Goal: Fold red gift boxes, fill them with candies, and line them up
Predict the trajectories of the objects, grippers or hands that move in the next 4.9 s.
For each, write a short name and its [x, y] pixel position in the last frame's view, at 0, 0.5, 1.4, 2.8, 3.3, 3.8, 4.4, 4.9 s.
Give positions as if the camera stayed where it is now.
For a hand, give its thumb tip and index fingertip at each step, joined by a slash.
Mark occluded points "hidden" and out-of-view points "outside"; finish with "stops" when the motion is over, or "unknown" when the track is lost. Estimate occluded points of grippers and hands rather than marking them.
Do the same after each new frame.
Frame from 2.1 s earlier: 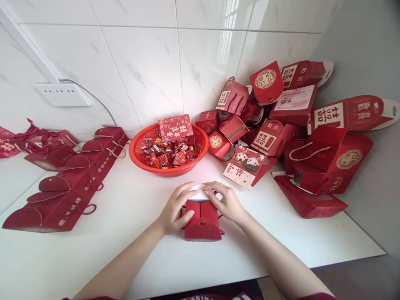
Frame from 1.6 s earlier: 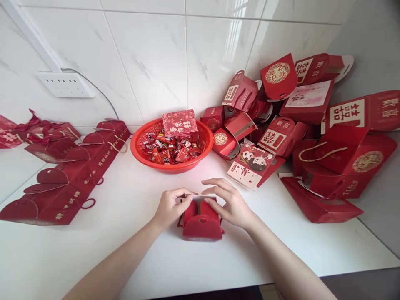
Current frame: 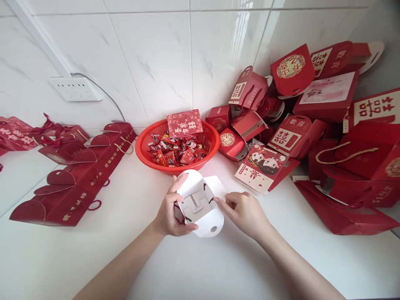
small red gift box with white interior: [200, 204] [207, 203] [205, 209] [199, 191] stops
red candy packet with black character: hidden hidden hidden [183, 157] [183, 157] [183, 157] [184, 138] [189, 137]
left hand: [197, 226]/[183, 201] [182, 202]/[190, 206] [199, 230]/[202, 185] [198, 212]/[191, 175] stops
right hand: [217, 198]/[234, 212] [228, 189]/[228, 191] [221, 198]/[211, 192] unknown

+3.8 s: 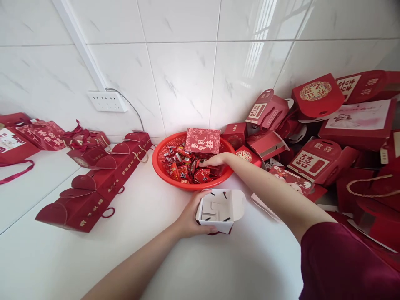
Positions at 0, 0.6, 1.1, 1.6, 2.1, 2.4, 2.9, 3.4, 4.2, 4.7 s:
small red gift box with white interior: [217, 210] [218, 210] [218, 210] [217, 225] [221, 222] [221, 223] [220, 220] [222, 219] [223, 216] [221, 214]
red candy packet with black character: [202, 174] [204, 153] [208, 152] [223, 220] [222, 225] [218, 228] [218, 228] [216, 220] stops
flat red floral gift box: [203, 141] [203, 141] [203, 141] [203, 141] [203, 141] [203, 141] [203, 141] [208, 153] [264, 114] outside
left hand: [215, 235]/[210, 192] [215, 234]/[210, 191] [216, 234]/[209, 191] [220, 250]/[214, 200] [221, 249]/[216, 197] [221, 253]/[216, 197] [219, 246]/[213, 194] [217, 249]/[212, 194] [217, 243]/[213, 194] [218, 237]/[214, 192]

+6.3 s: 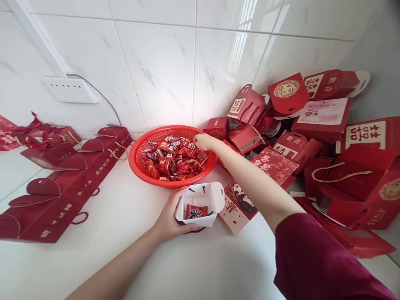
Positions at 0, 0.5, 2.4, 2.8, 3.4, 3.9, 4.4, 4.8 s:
red and white wrapped candy: hidden hidden hidden hidden [184, 158] [180, 170] hidden hidden

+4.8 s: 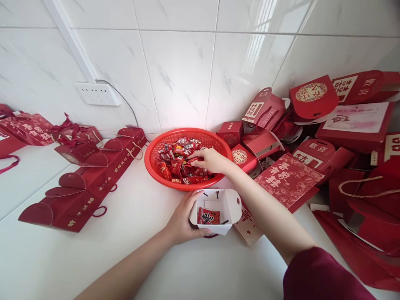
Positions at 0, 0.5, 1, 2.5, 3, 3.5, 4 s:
small red gift box with white interior: [212, 211] [221, 224] [222, 223] [222, 223] [222, 223] [221, 221] [222, 217]
red candy with cream label: [194, 161] [223, 174] [220, 181] [226, 191] [216, 202] [215, 204] [213, 206]
left hand: [211, 235]/[203, 192] [199, 206]/[199, 196] [216, 177]/[212, 190] [218, 183]/[217, 206] [207, 189]/[198, 198] [211, 234]/[209, 203] [212, 214]/[210, 193]
right hand: [192, 164]/[189, 162] [227, 176]/[216, 172] [233, 179]/[216, 181] [237, 191]/[221, 187] [220, 201]/[211, 200] [217, 209]/[211, 212] [228, 195]/[216, 196]

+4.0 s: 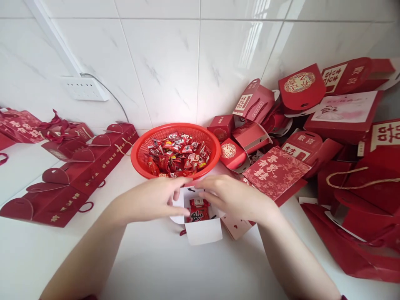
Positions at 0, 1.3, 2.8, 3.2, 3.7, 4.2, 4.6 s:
flat red floral gift box: [276, 173] [288, 171] [275, 178] [275, 174] [281, 176] stops
small orange-red candy: hidden hidden [197, 158] [191, 144] [209, 184] [195, 182] [192, 194]
left hand: [190, 208]/[191, 188] [198, 166]/[195, 165] [201, 152]/[195, 156] [195, 137]/[190, 141] [208, 181]/[208, 184] [196, 195]/[192, 197] [191, 197]/[178, 205]
right hand: [206, 189]/[196, 190] [310, 156]/[297, 153] [271, 164]/[262, 162] [267, 164]/[261, 162] [215, 186]/[201, 177] [198, 191]/[197, 192] [195, 196]/[190, 196]

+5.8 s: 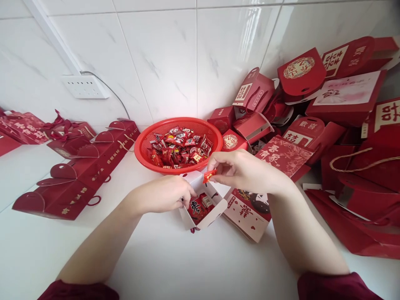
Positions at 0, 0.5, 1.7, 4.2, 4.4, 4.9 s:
right hand: [216, 176]/[213, 177] [209, 177]/[203, 183] [205, 144]/[201, 145] [229, 166]/[250, 102] [230, 165]/[262, 97] [224, 171]/[246, 112]

